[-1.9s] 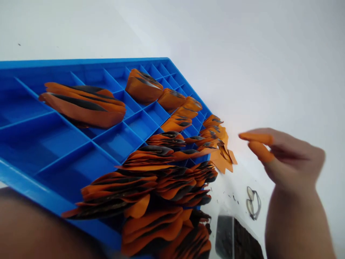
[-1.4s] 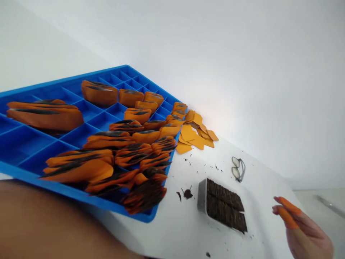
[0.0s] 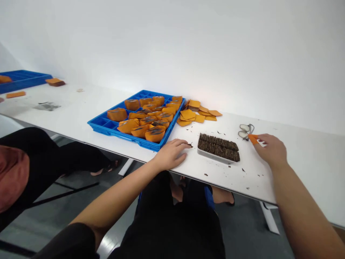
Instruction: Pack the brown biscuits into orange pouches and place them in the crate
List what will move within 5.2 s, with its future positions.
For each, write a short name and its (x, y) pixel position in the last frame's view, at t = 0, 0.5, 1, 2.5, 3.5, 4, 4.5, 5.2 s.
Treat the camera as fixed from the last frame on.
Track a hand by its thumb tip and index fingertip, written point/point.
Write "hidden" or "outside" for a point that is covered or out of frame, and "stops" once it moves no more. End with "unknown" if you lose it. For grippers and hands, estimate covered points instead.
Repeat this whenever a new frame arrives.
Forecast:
orange foil-lined pouch: hidden hidden hidden (189, 114) (188, 112) (219, 104) (226, 104) (221, 104)
left hand: (187, 156)/(191, 148) (188, 156)/(191, 149) (196, 154)/(196, 140) (195, 124)/(190, 121) (195, 117)/(192, 118) (212, 103)/(208, 111) (220, 116)/(218, 121) (218, 105)/(213, 112)

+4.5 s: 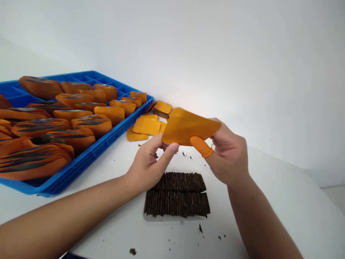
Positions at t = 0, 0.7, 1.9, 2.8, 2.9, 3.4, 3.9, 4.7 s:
orange foil-lined pouch: (189, 127) (172, 131) (205, 131) (179, 172) (177, 175) (171, 184) (181, 182) (178, 183)
left hand: (177, 144)/(175, 150) (161, 134)/(157, 142) (170, 143)/(155, 119) (185, 180)/(180, 164) (184, 177)/(179, 166) (175, 193)/(182, 181) (187, 185)/(191, 160) (184, 183)/(183, 164)
right hand: (192, 141)/(189, 139) (182, 163)/(184, 149) (195, 141)/(202, 154) (166, 195)/(196, 194) (187, 196)/(192, 184) (187, 191)/(167, 173) (190, 176)/(197, 183) (171, 196)/(187, 182)

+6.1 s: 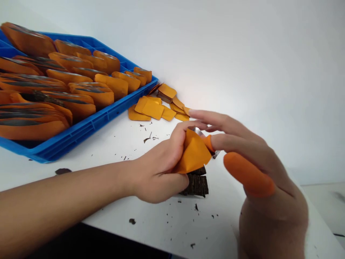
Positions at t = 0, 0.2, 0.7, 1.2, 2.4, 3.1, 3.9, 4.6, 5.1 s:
orange foil-lined pouch: (193, 153) (193, 156) (183, 143) (182, 147) (186, 162) (188, 164) (190, 171) (193, 172) (194, 168)
left hand: (183, 182)/(205, 139) (183, 180)/(202, 144) (186, 155)/(191, 143) (183, 158)/(190, 150) (189, 166)/(194, 158) (189, 170)/(195, 160) (190, 173)/(200, 163) (196, 178)/(205, 164) (188, 176)/(204, 162)
right hand: (221, 157)/(209, 165) (210, 174)/(202, 180) (179, 166)/(181, 150) unknown

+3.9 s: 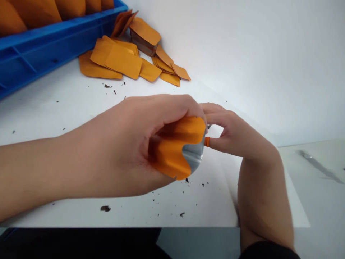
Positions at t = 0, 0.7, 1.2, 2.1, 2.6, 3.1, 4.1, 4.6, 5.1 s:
orange foil-lined pouch: (178, 147) (181, 150) (184, 144) (180, 136) (173, 142) (175, 143) (177, 144) (177, 147) (178, 153)
left hand: (177, 150)/(192, 136) (185, 157)/(200, 137) (175, 155)/(198, 134) (170, 138)/(189, 116) (172, 143)/(169, 144) (172, 147)/(177, 145) (169, 144)/(181, 140) (169, 146)/(176, 144) (172, 154)/(195, 154)
right hand: (195, 139)/(184, 129) (198, 137)/(184, 130) (222, 182)/(209, 169) (189, 159)/(168, 159) (205, 165)/(189, 167) (249, 170)/(225, 153) (198, 144)/(193, 137) (198, 139)/(187, 123) (182, 133)/(184, 129)

